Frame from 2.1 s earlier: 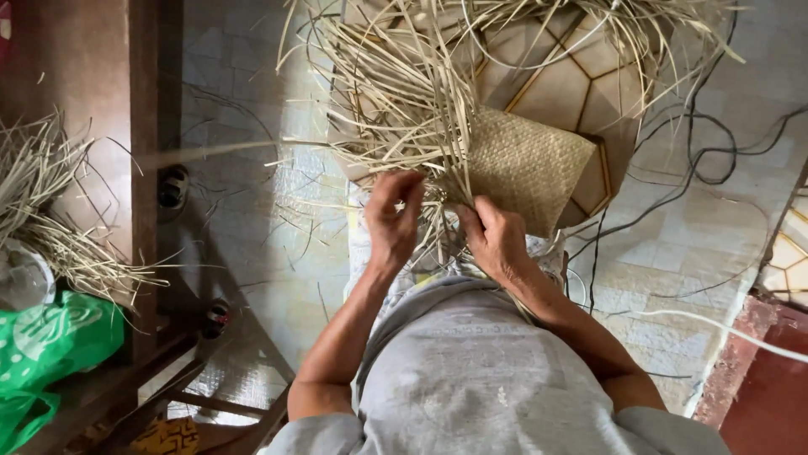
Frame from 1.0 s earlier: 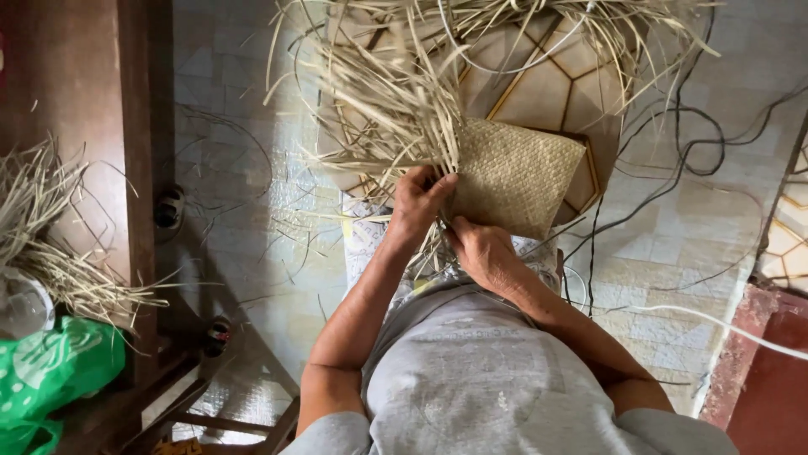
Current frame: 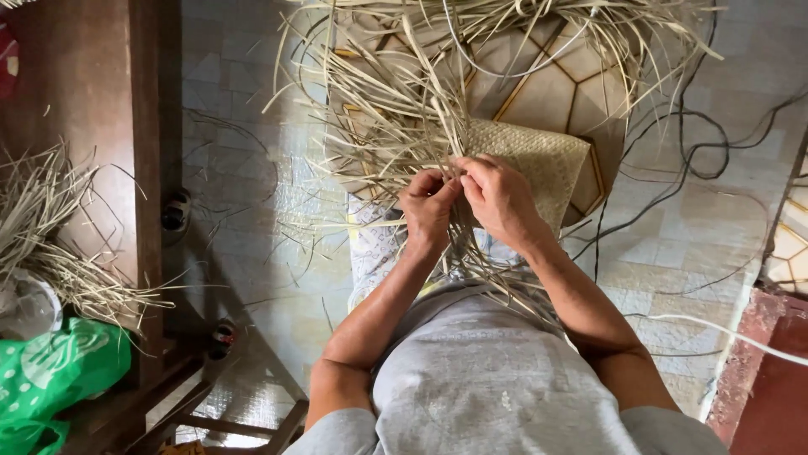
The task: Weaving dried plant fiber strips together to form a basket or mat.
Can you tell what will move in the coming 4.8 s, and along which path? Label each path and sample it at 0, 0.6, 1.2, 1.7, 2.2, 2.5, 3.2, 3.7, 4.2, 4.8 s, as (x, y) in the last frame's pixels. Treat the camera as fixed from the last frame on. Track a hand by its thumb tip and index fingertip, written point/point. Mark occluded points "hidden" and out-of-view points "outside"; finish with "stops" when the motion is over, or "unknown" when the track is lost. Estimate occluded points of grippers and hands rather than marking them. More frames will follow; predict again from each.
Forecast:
partly woven straw basket with loose strands: (496, 172) (493, 173) (492, 169) (489, 169) (484, 172) (487, 176) (482, 180) (476, 172) (479, 168) (499, 173)
single dried fiber strip: hidden hidden hidden hidden hidden hidden hidden hidden (514, 31) (511, 132)
left hand: (466, 178)/(454, 176) (454, 172)/(451, 177) (453, 163)/(447, 181) (432, 158)/(439, 186) (419, 213)/(422, 213) (438, 187)/(431, 187) (445, 192)/(445, 185) (442, 187)/(442, 180) (416, 182)/(419, 170) (492, 194)/(490, 183)
right hand: (461, 179)/(456, 162) (455, 183)/(457, 183) (454, 203)/(452, 199) (470, 185)/(472, 192) (448, 211)/(463, 228) (441, 217)/(455, 231) (444, 171)/(441, 152) (497, 85)/(496, 94) (494, 44)/(499, 52) (489, 166)/(492, 166)

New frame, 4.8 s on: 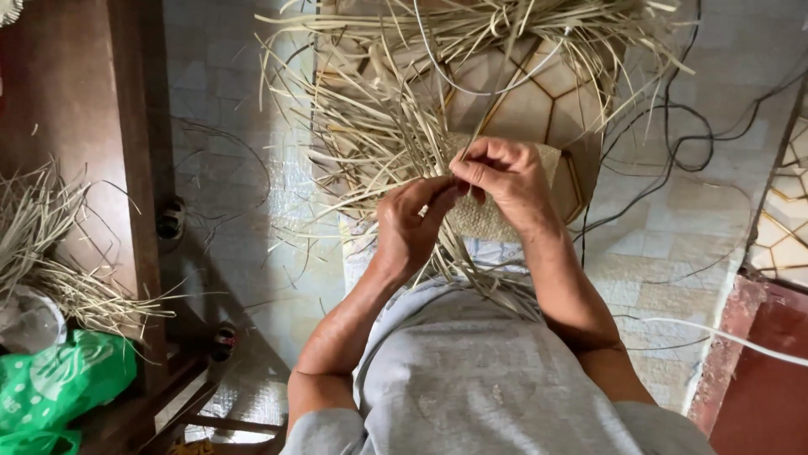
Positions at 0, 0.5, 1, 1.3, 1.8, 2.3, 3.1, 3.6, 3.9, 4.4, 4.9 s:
single dried fiber strip: (477, 131) (453, 201) (439, 229) (433, 243) (421, 260) (398, 115) (343, 117) (307, 114) (309, 119) (304, 115) hidden
left hand: (461, 196)/(459, 184) (404, 287)/(404, 262) (451, 224)/(449, 232) (439, 244)/(436, 257) (425, 253)/(426, 256) (441, 153)/(435, 154) (445, 163)/(444, 172) (404, 155)/(401, 174) (398, 149)/(396, 163) (394, 149)/(388, 158) (428, 154)/(415, 166)
right hand: (457, 167)/(461, 166) (481, 146)/(474, 156) (482, 165)/(456, 171) (455, 186)/(456, 191) (459, 163)/(455, 170) (446, 155)/(449, 159) (450, 178)/(447, 184) (440, 169)/(437, 171) (434, 176)/(433, 174) (434, 191)/(433, 182) (449, 174)/(447, 160)

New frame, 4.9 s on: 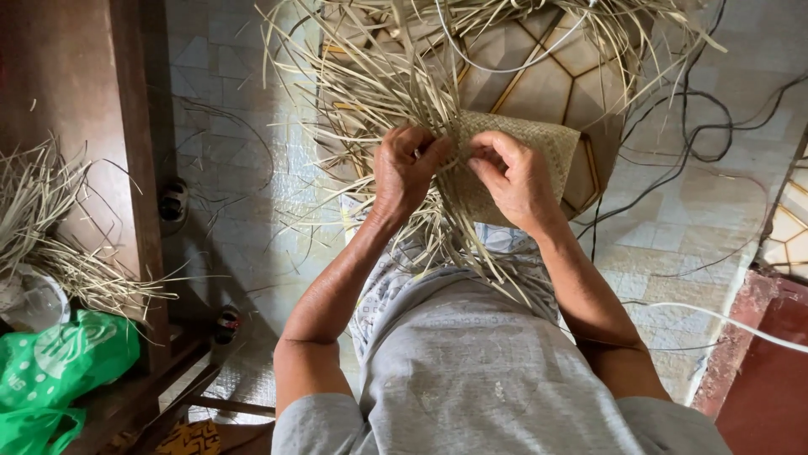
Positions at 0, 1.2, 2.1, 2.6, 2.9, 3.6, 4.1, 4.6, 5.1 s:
left hand: (450, 140)/(436, 153) (435, 174)/(428, 171) (441, 191)/(438, 191) (443, 188)/(442, 188) (443, 191)/(442, 185) (437, 190)/(435, 184) (438, 191)/(440, 191) (437, 190)/(439, 187) (439, 190)/(443, 185)
right hand: (471, 162)/(470, 148) (455, 167)/(466, 172) (445, 174)/(446, 170) (447, 174)/(448, 170) (462, 165)/(462, 160) (451, 188)/(446, 171) (459, 192)/(472, 189) (466, 190)/(472, 192) (446, 169)/(448, 163)

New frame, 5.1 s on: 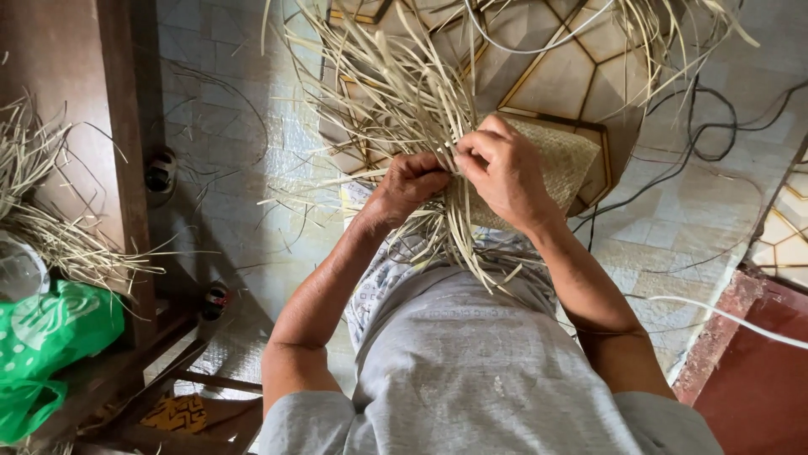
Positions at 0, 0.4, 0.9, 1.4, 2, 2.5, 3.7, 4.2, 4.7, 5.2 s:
partly woven straw basket with loose strands: (501, 167) (497, 168) (494, 164) (492, 164) (487, 167) stops
left hand: (450, 179)/(454, 173) (445, 184)/(442, 186) (445, 184)/(441, 187) (440, 182)/(446, 186) (449, 175)/(445, 172) (441, 178)/(442, 183) (446, 167)/(443, 177) (430, 165)/(433, 177) (445, 177)/(436, 184) (446, 177)/(442, 181)
right hand: (459, 158)/(462, 151) (455, 156)/(462, 153) (449, 182)/(452, 181) (437, 170)/(441, 164) (440, 164)/(440, 168) (438, 163)/(434, 161) (442, 164)/(443, 156) (448, 175)/(444, 177) (426, 143)/(418, 144) (445, 158)/(443, 156)

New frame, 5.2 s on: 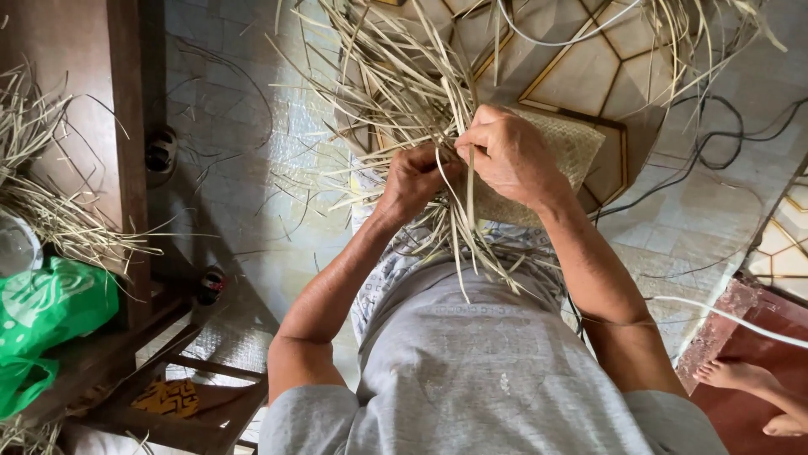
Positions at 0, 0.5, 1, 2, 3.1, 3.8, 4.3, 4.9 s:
left hand: (465, 171)/(460, 175) (459, 150)/(460, 165) (476, 167)/(464, 169) (475, 169)/(460, 169) (471, 161)/(468, 164) (470, 161)/(467, 167) (479, 162)/(472, 168) (475, 157)/(477, 152)
right hand: (465, 151)/(463, 149) (469, 184)/(467, 186) (450, 141)/(455, 144) (468, 141)/(462, 143) (468, 152)/(467, 143) (464, 178)/(451, 174) (480, 181)/(489, 166) (487, 185)/(480, 173)

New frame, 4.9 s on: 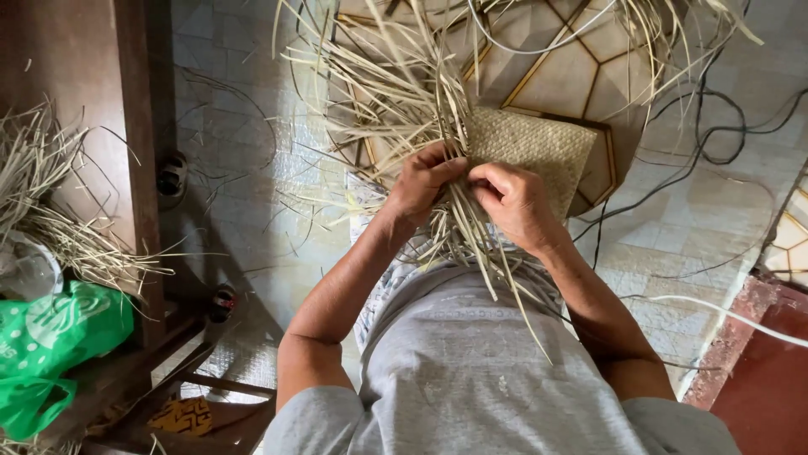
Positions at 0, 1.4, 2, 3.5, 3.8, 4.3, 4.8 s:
partly woven straw basket with loose strands: (499, 161) (494, 160) (489, 159) (485, 165) stops
left hand: (462, 163)/(463, 158) (459, 172)/(450, 175) (436, 182)/(438, 178) (446, 180)/(443, 179) (437, 172)/(443, 170) (444, 174)/(442, 175) (435, 165)/(438, 171)
right hand: (474, 190)/(466, 178) (463, 192)/(471, 197) (464, 187)/(473, 194) (438, 164)/(439, 156) (441, 164)/(439, 168) (431, 151)/(429, 151) (436, 141)/(454, 154)

